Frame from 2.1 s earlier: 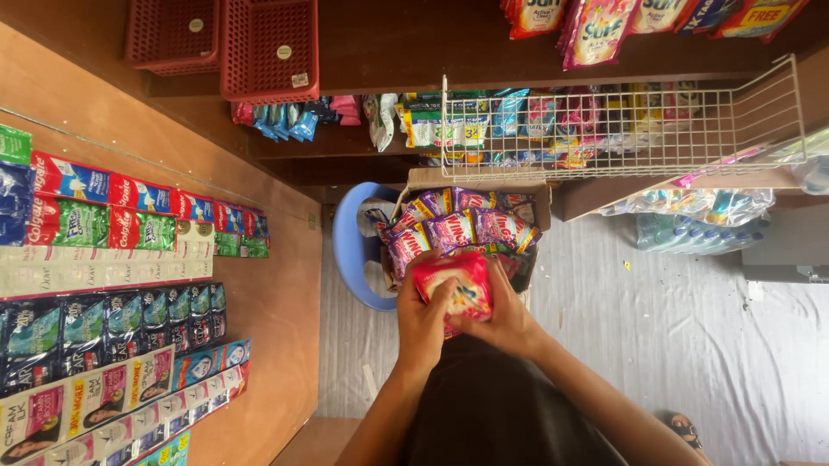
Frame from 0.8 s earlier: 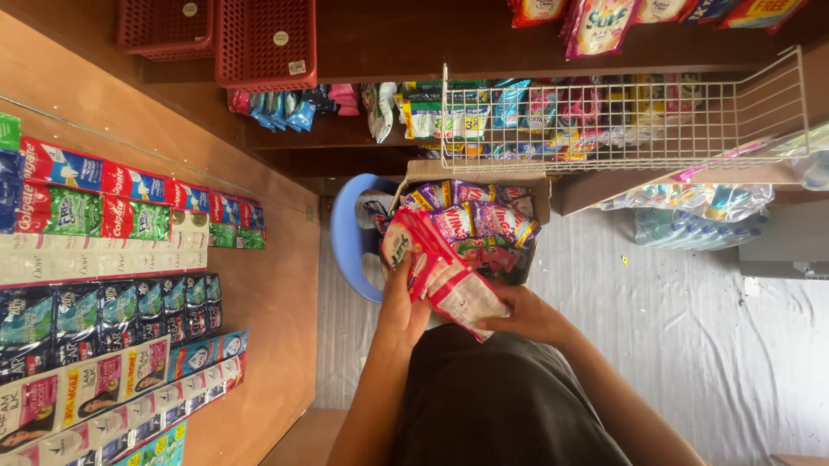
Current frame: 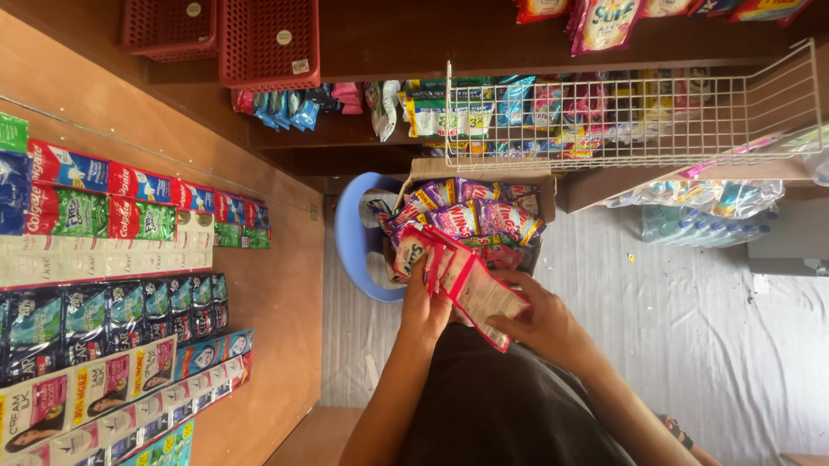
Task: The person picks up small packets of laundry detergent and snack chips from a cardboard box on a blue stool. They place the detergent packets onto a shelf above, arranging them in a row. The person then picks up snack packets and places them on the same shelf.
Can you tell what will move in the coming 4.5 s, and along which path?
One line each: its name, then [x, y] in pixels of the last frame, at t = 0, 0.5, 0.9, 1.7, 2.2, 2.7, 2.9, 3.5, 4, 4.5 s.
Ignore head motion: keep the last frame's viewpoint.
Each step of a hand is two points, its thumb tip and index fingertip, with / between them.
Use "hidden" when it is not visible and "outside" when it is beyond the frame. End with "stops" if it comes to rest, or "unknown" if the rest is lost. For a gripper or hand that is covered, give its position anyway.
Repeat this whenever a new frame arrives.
red Surf detergent packet bundle: [459, 281] [461, 268] [513, 298] [512, 303] [514, 303] [514, 308] [503, 302] [486, 302] [471, 273] [463, 273]
left hand: [422, 255]/[435, 245] [457, 273]/[449, 253] [503, 297]/[491, 264] [509, 297]/[488, 264] [513, 302]/[485, 271] [501, 301]/[479, 251] [477, 276]/[477, 252] [466, 278]/[465, 260] [428, 272]/[458, 256] [409, 265]/[449, 241]
right hand: [492, 321]/[500, 274] [511, 274]/[474, 289] [543, 256]/[493, 267] [539, 276]/[507, 275] [550, 269]/[504, 267] [562, 284]/[499, 278] [530, 273]/[510, 248] [498, 309]/[522, 253] [468, 317]/[490, 260] [463, 311]/[490, 266]

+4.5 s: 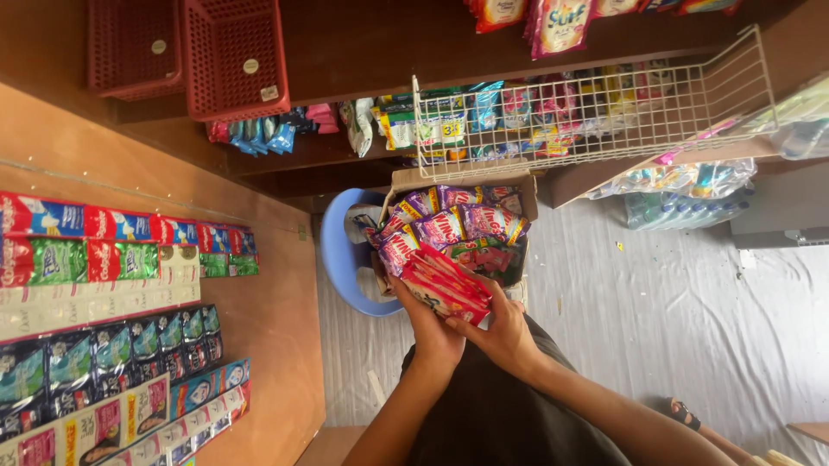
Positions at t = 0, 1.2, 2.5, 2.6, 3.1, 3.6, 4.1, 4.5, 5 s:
red Surf detergent packet bundle: [444, 285] [613, 147] [609, 7] [606, 13] [609, 13] [590, 34] stops
purple Wings detergent packet strip: [438, 229] [438, 229] [438, 229] [438, 229] [438, 229] [438, 229] [438, 229] [438, 229] [416, 242]
left hand: [392, 281]/[430, 252] [643, 145]/[631, 83] [608, 22]/outside [604, 22]/outside [599, 43]/outside [636, 168]/[618, 168] [493, 276]/[486, 274] [397, 272]/[391, 269] [384, 271]/[359, 250]
right hand: [449, 322]/[472, 274] [640, 165]/[638, 139] [615, 45]/outside [610, 44]/[633, 6] [625, 50]/outside [623, 144]/[618, 153] [530, 222]/[521, 221] [490, 264]/[486, 258] [466, 283]/[459, 285]

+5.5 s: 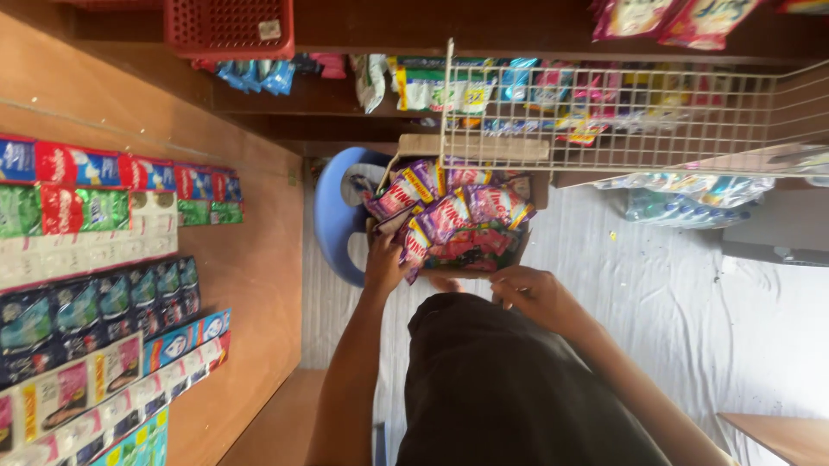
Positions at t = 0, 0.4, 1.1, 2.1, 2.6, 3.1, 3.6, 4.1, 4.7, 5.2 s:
purple Wings detergent packet strip: [443, 220] [444, 225] [476, 258] [498, 277] [467, 267] [484, 270] [496, 269] [499, 268] [487, 255] [486, 267]
left hand: [411, 260]/[400, 246] [428, 252]/[422, 253] [472, 255]/[483, 248] [509, 295]/[540, 275] [463, 281]/[472, 262] [445, 262]/[456, 244] [451, 262]/[467, 246] [449, 261]/[465, 245] [479, 273]/[501, 261] [470, 274]/[496, 264]
right hand: [499, 284]/[497, 283] [502, 281]/[497, 277] [506, 312]/[508, 290] [590, 350]/[559, 300] [527, 336]/[518, 307] [543, 295]/[538, 285] [551, 301]/[557, 278] [566, 297]/[569, 275] [535, 304]/[536, 262] [530, 311]/[528, 289]

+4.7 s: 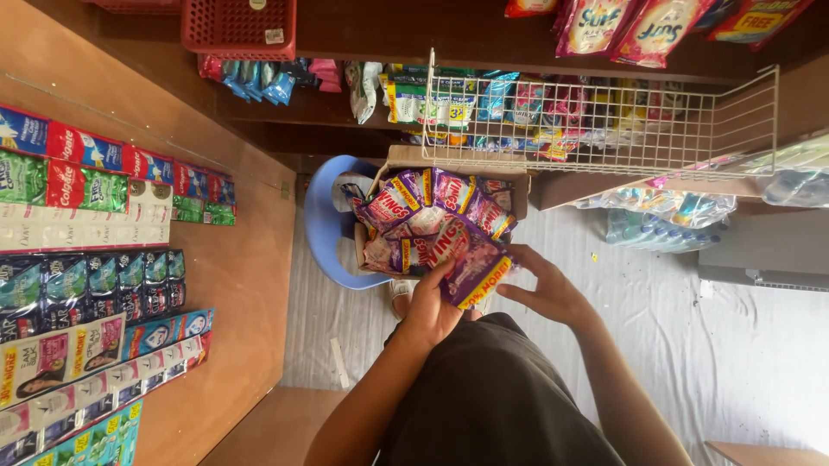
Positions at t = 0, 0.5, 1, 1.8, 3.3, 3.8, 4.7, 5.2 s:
purple Wings detergent packet strip: [469, 261] [467, 275] [473, 292] [505, 265] [500, 298] [433, 229] [473, 292] [466, 274]
left hand: [448, 259]/[469, 249] [442, 263]/[467, 256] [493, 331]/[475, 285] [505, 320]/[466, 248] [486, 323]/[484, 275] [439, 263]/[426, 224] [451, 287]/[475, 267] [454, 285]/[442, 244]
right hand: [501, 291]/[504, 254] [495, 298]/[494, 277] [497, 299]/[497, 287] [533, 242]/[527, 236] [522, 263]/[522, 223] [484, 322]/[479, 288] [547, 313]/[491, 300] [492, 318]/[493, 285]

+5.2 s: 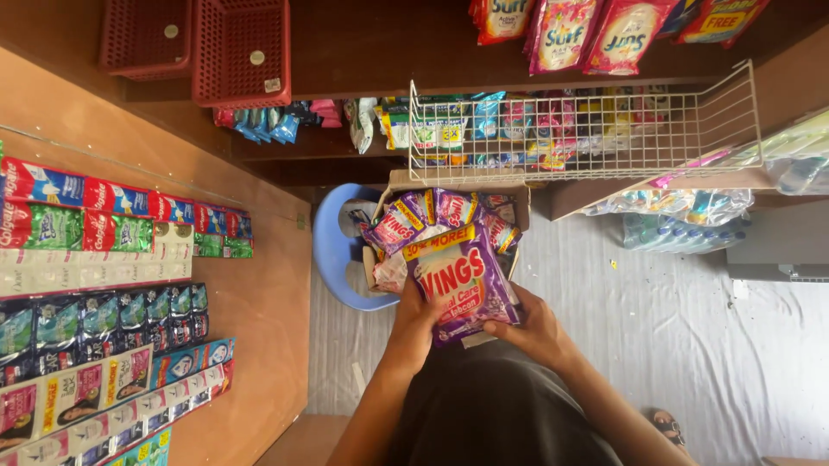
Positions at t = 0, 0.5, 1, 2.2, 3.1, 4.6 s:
purple Wings detergent packet strip: [460, 282] [430, 286] [462, 317] [529, 351] [510, 315] [441, 160]
left hand: [446, 293]/[435, 254] [416, 284]/[416, 260] [464, 324]/[447, 281] [525, 359]/[485, 297] [504, 310]/[485, 286] [412, 189]/[412, 180]
right hand: [488, 324]/[489, 292] [476, 327]/[472, 307] [504, 274]/[475, 268] [570, 285]/[512, 284] [541, 320]/[531, 280] [440, 198]/[480, 124]

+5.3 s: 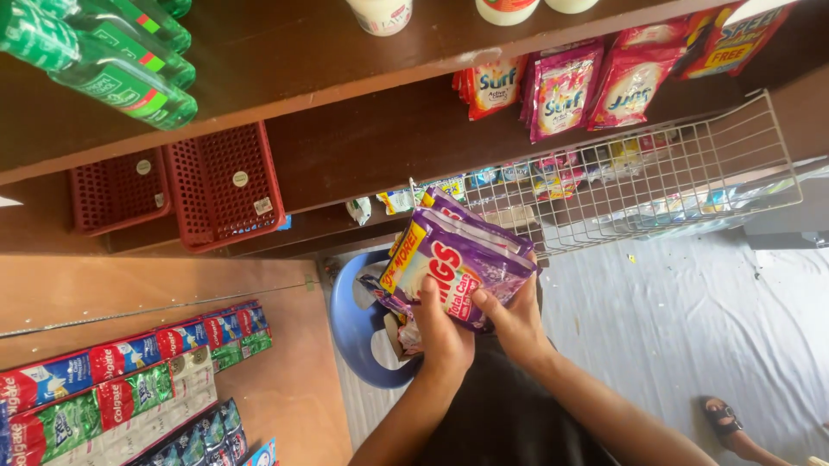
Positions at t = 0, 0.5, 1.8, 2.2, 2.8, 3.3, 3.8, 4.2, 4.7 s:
purple Wings detergent packet strip: [456, 263] [398, 129] hidden [428, 70] hidden hidden hidden hidden hidden
left hand: [426, 280]/[436, 255] [408, 133]/[387, 111] [414, 76]/[404, 67] [416, 273]/[402, 256] [468, 411]/[485, 367] [416, 351]/[414, 343] [415, 294]/[402, 284] [419, 290]/[400, 273] [420, 294]/[398, 276]
right hand: [474, 292]/[509, 243] [495, 289]/[520, 243] [510, 314]/[511, 286] [538, 330]/[517, 314] [524, 440]/[493, 396] [508, 382]/[521, 392] [486, 364]/[485, 349] [491, 367]/[481, 364] [489, 375]/[481, 366]

